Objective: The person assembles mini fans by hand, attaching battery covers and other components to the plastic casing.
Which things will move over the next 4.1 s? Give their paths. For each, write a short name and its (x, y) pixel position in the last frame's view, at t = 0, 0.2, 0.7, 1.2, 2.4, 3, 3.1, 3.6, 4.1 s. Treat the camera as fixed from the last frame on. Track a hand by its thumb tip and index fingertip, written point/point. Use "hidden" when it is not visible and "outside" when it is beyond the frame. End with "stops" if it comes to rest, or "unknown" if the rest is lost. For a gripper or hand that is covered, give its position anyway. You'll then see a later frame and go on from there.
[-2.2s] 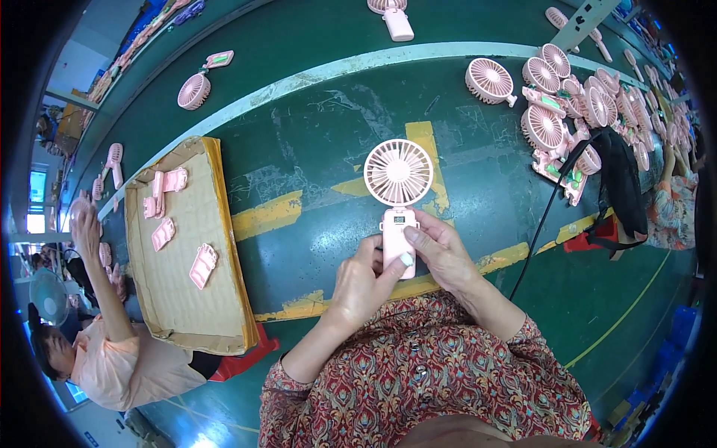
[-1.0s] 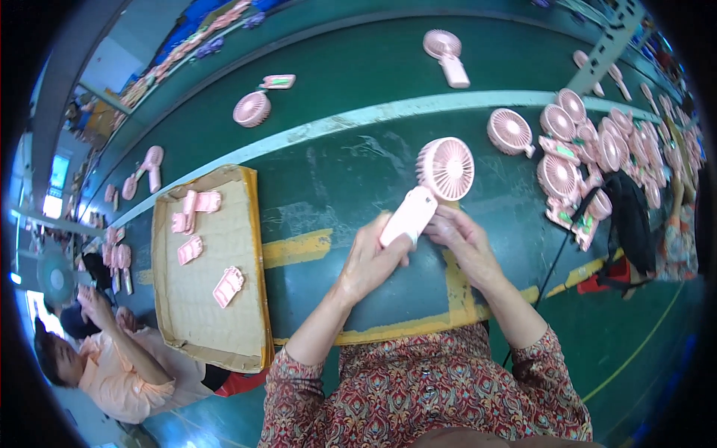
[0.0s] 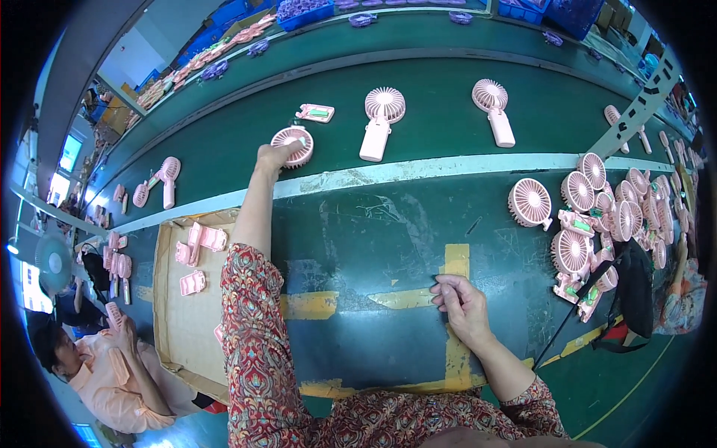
pink mini fan with wired handle: (298, 139) (307, 153) (372, 340) (377, 409) (404, 403) (427, 370) (425, 364) (428, 358) (429, 353)
left hand: (303, 146)/(285, 152) (313, 156)/(296, 152) (354, 294)/(327, 232) (362, 311)/(349, 271) (396, 343)/(375, 300) (420, 364)/(423, 352) (420, 361)/(422, 353) (414, 349)/(417, 344) (401, 347)/(402, 343)
right hand: (445, 288)/(439, 281) (442, 286)/(435, 279) (460, 303)/(463, 269) (454, 361)/(411, 349) (410, 378)/(404, 371) (428, 346)/(417, 340) (427, 342)/(417, 338) (429, 339)/(416, 341) (437, 327)/(417, 332)

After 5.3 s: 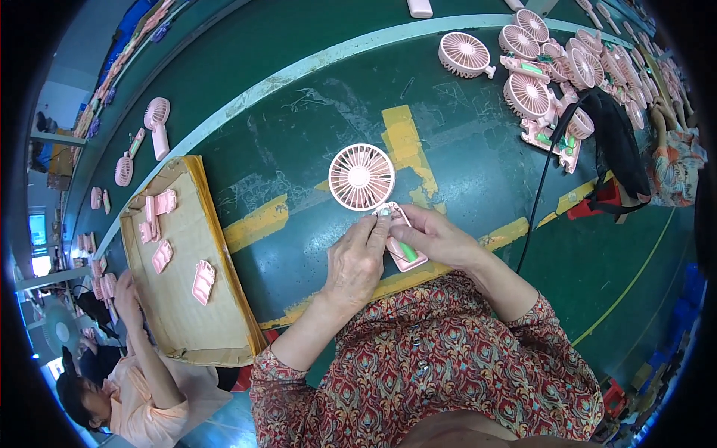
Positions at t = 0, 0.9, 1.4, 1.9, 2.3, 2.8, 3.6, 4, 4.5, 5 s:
pink battery cover: (204, 281) (204, 281) (204, 281) (204, 281) (204, 281) (194, 266) (336, 229) (371, 242) (378, 244) (380, 244)
left hand: (378, 242)/(385, 216) (380, 239)/(391, 216) (388, 231)/(391, 219) (395, 229)/(396, 217) (257, 239)/(254, 214) (198, 274)/(184, 259) (341, 257)/(316, 240) (382, 272)/(347, 235) (392, 274)/(359, 238) (396, 274)/(365, 237)
right hand: (393, 223)/(381, 224) (391, 227)/(382, 215) (392, 229)/(381, 219) (395, 229)/(386, 211) (406, 211)/(390, 213) (395, 216)/(377, 219) (392, 225)/(377, 212) (394, 235)/(375, 210) (391, 249)/(367, 217) (392, 249)/(369, 217)

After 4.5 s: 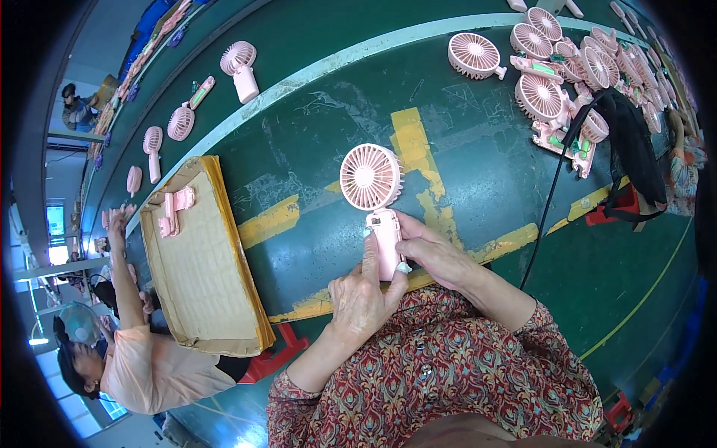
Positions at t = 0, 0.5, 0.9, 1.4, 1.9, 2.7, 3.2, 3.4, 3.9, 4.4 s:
pink mini fan with wired handle: (375, 199) (371, 203) (373, 205) (376, 207) (388, 204) (378, 160) outside outside outside outside
pink mini fan with wired handle: (186, 115) (186, 115) (186, 115) (186, 115) (186, 115) (186, 115) (186, 115) (186, 115) (208, 44) (322, 218)
pink battery cover: (384, 244) (386, 244) (390, 244) (395, 242) (400, 243) (389, 202) hidden hidden hidden hidden
left hand: (396, 274)/(366, 237) (401, 274)/(371, 237) (404, 277)/(370, 233) (406, 274)/(375, 237) (404, 261)/(398, 247) (396, 224)/(398, 216) (349, 46)/(338, 24) (358, 35)/(339, 17) (256, 71)/(228, 69) (332, 190)/(325, 178)
right hand: (396, 249)/(375, 217) (396, 249)/(377, 217) (396, 241)/(382, 215) (398, 231)/(386, 215) (399, 232)/(387, 213) (394, 184)/(380, 177) (384, 172)/(375, 166) (385, 173)/(375, 167) (382, 175)/(374, 170) (391, 155)/(399, 118)

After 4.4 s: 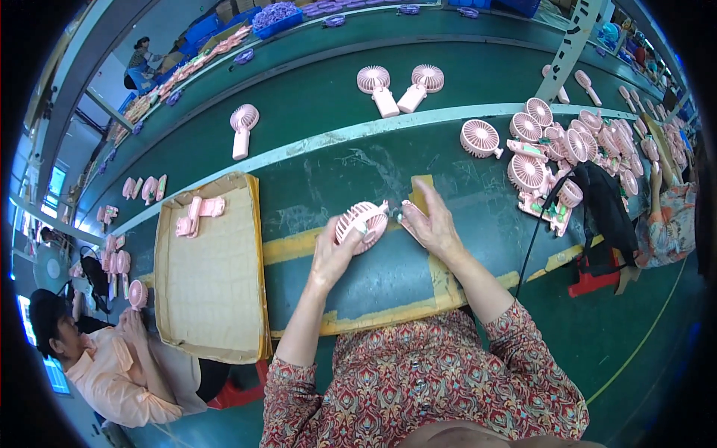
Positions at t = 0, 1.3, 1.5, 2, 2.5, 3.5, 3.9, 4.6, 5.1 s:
pink mini fan with wired handle: (372, 226) (325, 258) (333, 249) (356, 238) (376, 255) (387, 244) stops
left hand: (361, 227)/(353, 219) (318, 242)/(320, 228) (318, 234)/(320, 222) (329, 226)/(334, 217) (362, 239)/(357, 223) (390, 275)/(391, 259) (389, 272)/(394, 254) (383, 272)/(384, 267) (374, 272)/(375, 267)
right hand: (409, 209)/(419, 182) (381, 274)/(396, 260) (379, 284)/(379, 273) (413, 257)/(409, 258) (391, 282)/(384, 281) (398, 261)/(391, 268) (400, 264)/(391, 270) (392, 267)/(388, 270) (406, 250)/(388, 260)

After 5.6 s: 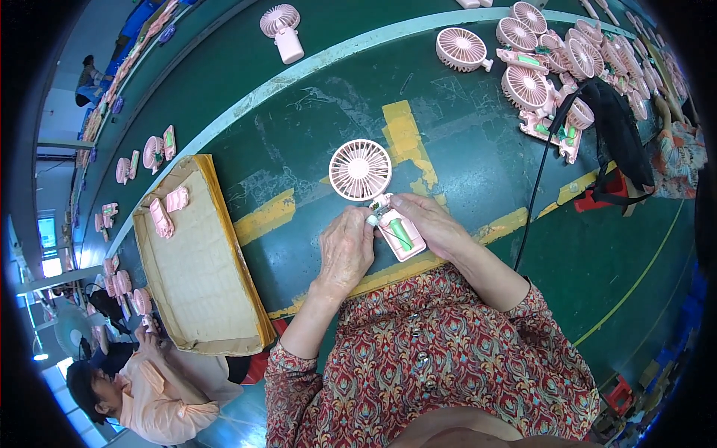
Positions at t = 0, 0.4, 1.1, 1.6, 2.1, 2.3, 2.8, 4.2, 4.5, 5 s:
pink mini fan with wired handle: (371, 193) (370, 193) (367, 193) (367, 190) (376, 187) (380, 182) (380, 189) (368, 186) (364, 186) (357, 188)
pink battery cover: (177, 199) (177, 199) (177, 199) (177, 199) (177, 199) (177, 199) (186, 198) (360, 229) (372, 225) (372, 227)
left hand: (369, 224)/(368, 217) (372, 226)/(375, 210) (379, 239)/(384, 212) (372, 230)/(378, 213) (348, 240)/(346, 214) (219, 204)/(209, 182) (190, 202)/(185, 195) (373, 249)/(339, 226) (386, 243)/(348, 213) (391, 250)/(355, 222)
right hand: (393, 198)/(378, 205) (393, 200)/(379, 206) (388, 224)/(376, 209) (387, 200)/(375, 206) (395, 195)/(382, 202) (397, 192)/(383, 200) (397, 199)/(384, 203) (388, 212)/(370, 198) (388, 219)/(367, 200) (384, 231)/(363, 202)

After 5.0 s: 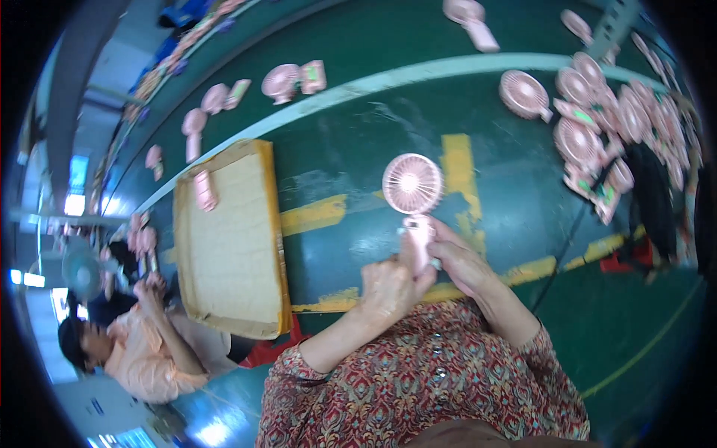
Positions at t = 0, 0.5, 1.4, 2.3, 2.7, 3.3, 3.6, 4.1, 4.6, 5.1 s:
pink mini fan with wired handle: (413, 204) (409, 211) (444, 204) outside (424, 6) (449, 11) stops
pink mini fan with wired handle: (291, 81) (291, 81) (291, 81) (291, 81) (291, 81) (373, 53) (381, 46) (408, 140) (383, 220) (347, 282)
pink battery cover: (418, 243) (427, 240) (433, 246) hidden hidden hidden hidden hidden hidden hidden
left hand: (429, 268)/(403, 235) (438, 268)/(410, 231) (435, 262)/(431, 253) (412, 61)/(406, 48) (439, 63)/(434, 52) (367, 61)/(349, 67) (371, 67)/(351, 62) (397, 139)/(379, 111) (374, 190)/(374, 163) (346, 217)/(351, 189)
right hand: (428, 249)/(414, 218) (430, 231)/(422, 216) (438, 230)/(429, 214) (429, 187)/(424, 180) (429, 190)/(424, 183) (426, 189)/(421, 183) (425, 187)/(418, 179) (432, 185)/(454, 140) (419, 240)/(424, 217) (454, 262)/(439, 252)

